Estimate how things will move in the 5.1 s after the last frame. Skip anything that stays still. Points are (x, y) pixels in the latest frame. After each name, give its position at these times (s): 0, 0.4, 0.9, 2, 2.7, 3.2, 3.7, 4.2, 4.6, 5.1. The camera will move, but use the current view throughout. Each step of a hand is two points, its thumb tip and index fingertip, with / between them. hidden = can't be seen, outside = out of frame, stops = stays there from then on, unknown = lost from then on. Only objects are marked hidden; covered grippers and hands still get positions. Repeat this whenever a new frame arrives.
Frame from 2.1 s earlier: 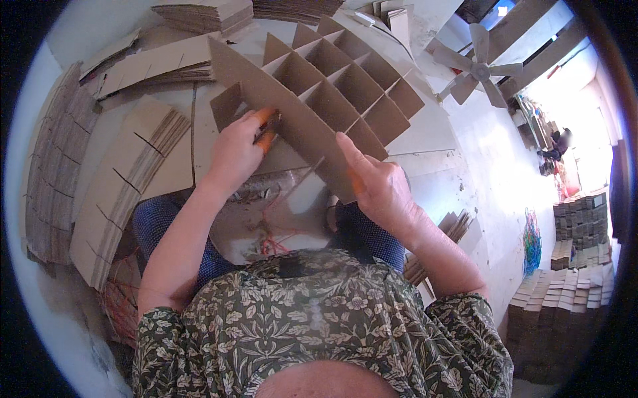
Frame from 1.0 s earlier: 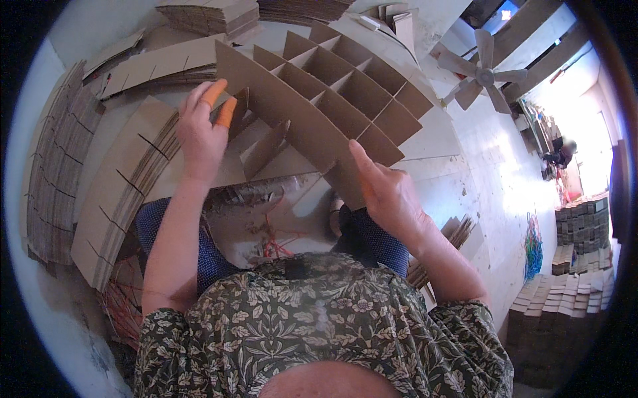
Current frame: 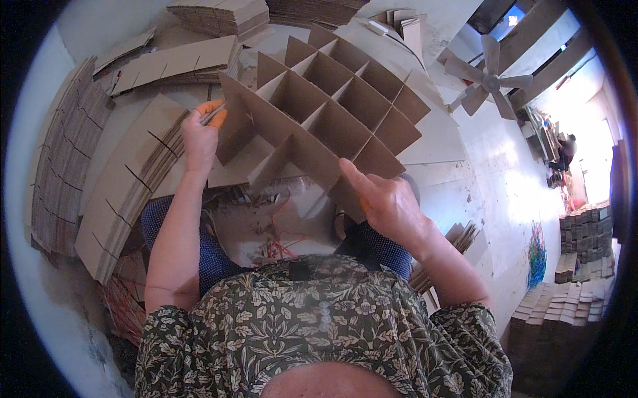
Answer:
cardboard divider grid: (317, 117) (328, 115) (375, 147) (457, 280) (452, 271) stops
short slotted cardboard strip: hidden hidden hidden hidden hidden hidden (191, 57) (186, 60) (183, 57) (308, 117)
left hand: (225, 113)/(219, 101) (234, 113)/(230, 106) (313, 178)/(314, 158) (274, 178)/(280, 162) (272, 173)/(277, 156) (274, 180)/(278, 174) (223, 105)/(217, 86) (211, 75)/(212, 60) (209, 62)/(204, 63) (318, 174)/(329, 160)
right hand: (365, 200)/(346, 159) (395, 148)/(414, 123) (385, 171)/(388, 147) (421, 301)/(427, 298) (406, 334)/(401, 349) (414, 332)/(406, 322) (401, 298)/(395, 297) (421, 232)/(421, 227) (346, 206)/(346, 195) (360, 189)/(349, 181)

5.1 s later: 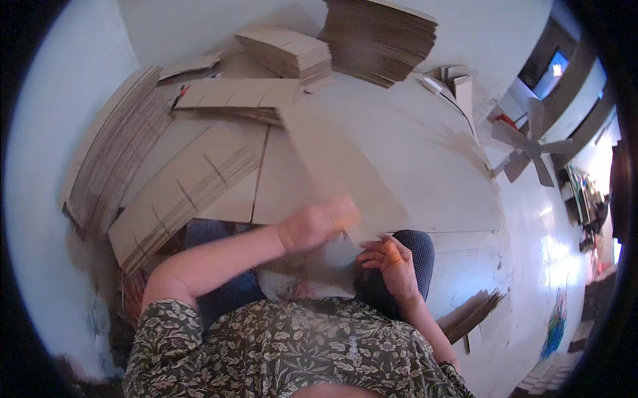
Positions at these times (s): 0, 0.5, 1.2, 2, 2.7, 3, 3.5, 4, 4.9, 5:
short slotted cardboard strip: (339, 174) (351, 206) (358, 210) (347, 210) (350, 214) (346, 213) (361, 191) (352, 191) (324, 204) (327, 206)
long slotted cardboard strip: (174, 194) (174, 194) (174, 194) (174, 194) (174, 194) (223, 164) (221, 218) (300, 274) stops
left hand: (345, 226)/(357, 215) (204, 198)/(180, 173) (214, 177)/(204, 151) (214, 172)/(205, 158) (210, 163)/(204, 159) (212, 162)/(214, 158) (253, 161)/(242, 170) (327, 223)/(319, 223) (253, 192)/(242, 168) (223, 185)/(210, 162)
right hand: (383, 246)/(374, 237) (382, 248)/(374, 244) (385, 232)/(375, 228) (372, 230)/(364, 228) (369, 235)/(361, 235) (368, 245)/(362, 247) (403, 255)/(398, 246) (391, 236)/(388, 233) (379, 244)/(393, 224) (371, 237)/(391, 211)

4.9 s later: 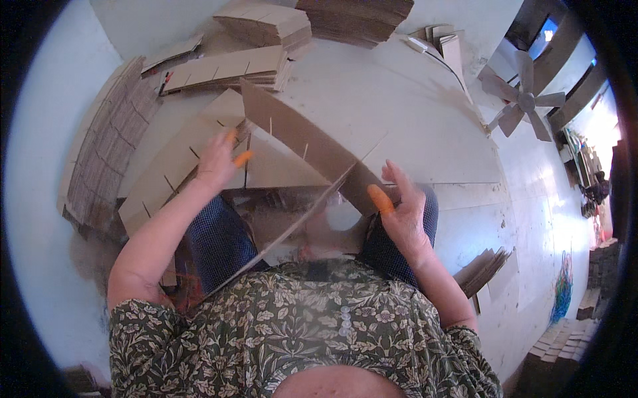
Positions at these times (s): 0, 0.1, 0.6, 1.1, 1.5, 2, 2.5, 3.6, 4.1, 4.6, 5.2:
short slotted cardboard strip: (309, 144) (308, 142) (311, 143) (320, 138) (315, 121) (334, 107) (342, 125) (362, 143) (356, 130) stops
long slotted cardboard strip: (294, 225) (294, 225) (294, 231) (295, 237) (299, 228) (312, 217) (322, 223) (326, 233) (324, 231) stops
long slotted cardboard strip: (174, 164) (174, 164) (186, 149) (184, 179) (197, 191) (234, 206) (251, 206) (303, 206) (304, 200) (305, 194) (297, 194)
long slotted cardboard strip: hidden hidden hidden hidden hidden hidden (188, 146) (235, 214) (245, 196) (256, 210) (247, 188)
left hand: (245, 156)/(233, 135) (217, 155)/(202, 134) (203, 149)/(194, 149) (200, 135)/(190, 138) (244, 125)/(238, 119) (288, 141)/(284, 138) (306, 143)/(303, 144) (279, 165)/(277, 162) (275, 124)/(274, 129) (298, 152)/(292, 148) (289, 110)/(289, 115)
right hand: (371, 188)/(384, 167) (362, 179)/(378, 151) (354, 170)/(353, 162) (368, 175)/(358, 151) (372, 175)/(361, 143) (382, 168)/(375, 130) (392, 173)/(379, 142) (399, 177)/(393, 148) (402, 178)/(395, 147) (397, 182)/(384, 152) (390, 173)/(377, 146)

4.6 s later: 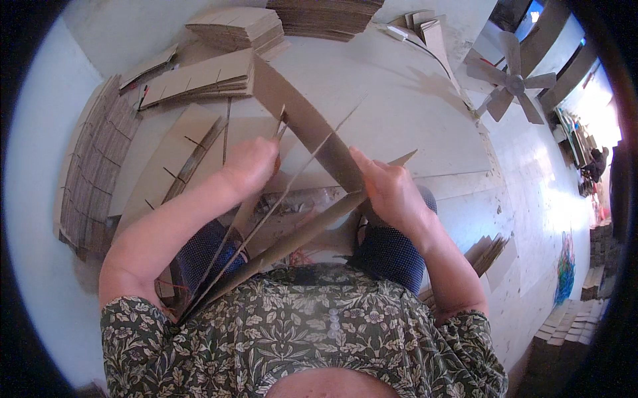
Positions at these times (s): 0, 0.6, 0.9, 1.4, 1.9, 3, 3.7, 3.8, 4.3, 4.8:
short slotted cardboard strip: (319, 134) (320, 132) (322, 139) (345, 111) (362, 98) hidden hidden hidden hidden hidden
long slotted cardboard strip: (299, 234) (298, 233) (298, 231) (315, 203) (325, 195) (320, 179) stops
long slotted cardboard strip: (276, 201) (268, 198) (272, 190) (290, 166) (306, 171) (320, 148) stops
long slotted cardboard strip: (234, 219) (225, 196) (231, 190) (256, 155) (285, 151) (294, 125) stops
short slotted cardboard strip: hidden (195, 78) (195, 78) (189, 83) (201, 94) (381, 69) (385, 92) (389, 91) (385, 90) (390, 91)
left hand: (270, 157)/(263, 153) (258, 114)/(259, 119) (270, 115)/(269, 119) (218, 103)/(211, 75) (240, 108)/(234, 99) (268, 145)/(265, 143) (245, 137)/(242, 136) (245, 137)/(243, 135) (242, 133)/(241, 132) (239, 131)/(239, 127)
right hand: (372, 180)/(354, 150) (362, 172)/(346, 145) (366, 166)/(346, 142) (388, 120)/(372, 102) (405, 109)/(394, 93) (445, 133)/(439, 126) (435, 156)/(434, 160) (436, 156)/(434, 159) (430, 155)/(428, 150) (430, 158)/(429, 154)

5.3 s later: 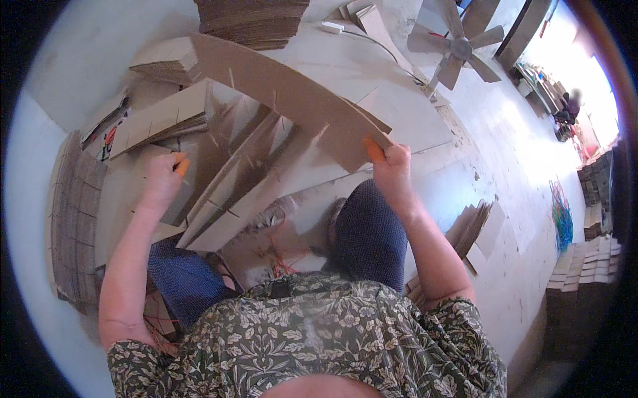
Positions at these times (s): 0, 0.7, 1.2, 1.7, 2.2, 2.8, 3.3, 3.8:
short slotted cardboard strip: hidden (318, 101) (318, 101) (318, 101) (318, 101) (317, 99) (306, 95) (319, 90)
long slotted cardboard strip: (259, 196) (259, 196) (260, 211) (272, 205) (288, 214) (295, 201) (301, 209) (301, 181)
long slotted cardboard strip: (234, 174) (234, 174) (234, 174) (234, 174) (240, 182) (237, 180) (243, 190) (254, 159)
long slotted cardboard strip: (209, 157) (209, 157) (209, 157) (209, 157) (209, 157) (213, 156) (201, 176) (206, 146)
short slotted cardboard strip: (294, 97) (297, 119) (289, 117) (288, 117) (291, 126) (284, 123) (277, 127) (288, 119)
short slotted cardboard strip: (159, 117) (159, 117) (159, 117) (159, 117) (159, 117) (159, 117) (159, 117) (148, 126)
left hand: (185, 160)/(184, 155) (181, 159)/(182, 153) (287, 169)/(284, 156) (299, 172)/(296, 159) (266, 150)/(256, 148) (228, 132)/(221, 129) (220, 129)/(212, 134) (184, 122)/(183, 116)
right hand: (370, 143)/(367, 140) (369, 156)/(368, 152) (358, 157)/(357, 154) (359, 164)/(357, 153) (359, 170)/(345, 137) (358, 171)/(342, 139) (364, 163)/(341, 131) (359, 145)/(343, 122)

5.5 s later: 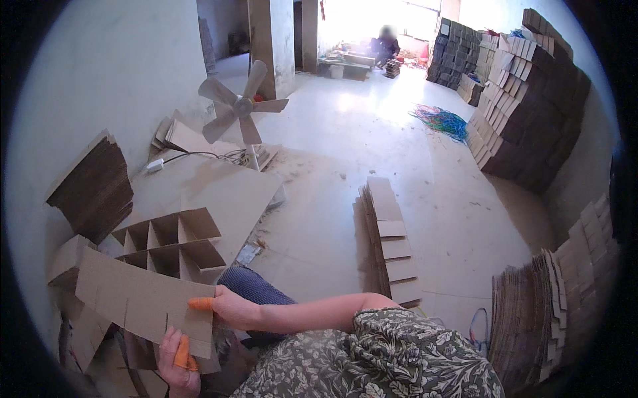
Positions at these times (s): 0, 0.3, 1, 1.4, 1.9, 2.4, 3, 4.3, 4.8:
short slotted cardboard strip: (167, 229) (167, 229) (167, 229) (167, 229) (167, 229) (167, 229) (167, 229) (160, 221) (153, 228)
long slotted cardboard strip: hidden (190, 324) (190, 324) (190, 324) (190, 324) (190, 324) (190, 324) (184, 268) (178, 301)
long slotted cardboard strip: hidden (164, 325) (164, 325) (164, 325) (164, 325) (164, 325) (164, 325) (164, 298) (151, 304)
long slotted cardboard strip: hidden (125, 338) (125, 338) (125, 338) (125, 338) (125, 338) (125, 338) (119, 317) (113, 308)
short slotted cardboard strip: (169, 259) (169, 259) (169, 259) (169, 259) (169, 259) (169, 259) (169, 259) (165, 246) (156, 255)
short slotted cardboard strip: (145, 301) (144, 249) (131, 266) (132, 278) (137, 278) (150, 286) (146, 290) (153, 283) (144, 289)
short slotted cardboard strip: hidden (92, 326) (92, 326) (92, 326) (92, 326) (92, 326) (92, 326) (91, 330) (80, 320)
left hand: (185, 352)/(184, 337) (159, 366)/(144, 352) (153, 393)/(147, 386) (155, 392)/(149, 386) (156, 392)/(150, 386) (156, 391)/(150, 384) (145, 383)/(138, 376) (115, 330)/(102, 323) (92, 323)/(85, 311)
right hand: (191, 296)/(188, 304) (222, 259)/(215, 252) (191, 259)/(189, 257) (192, 259)/(192, 256) (199, 258)/(197, 255) (207, 270)/(206, 269) (206, 275)/(190, 259) (211, 258)/(188, 254) (179, 286)/(170, 269)

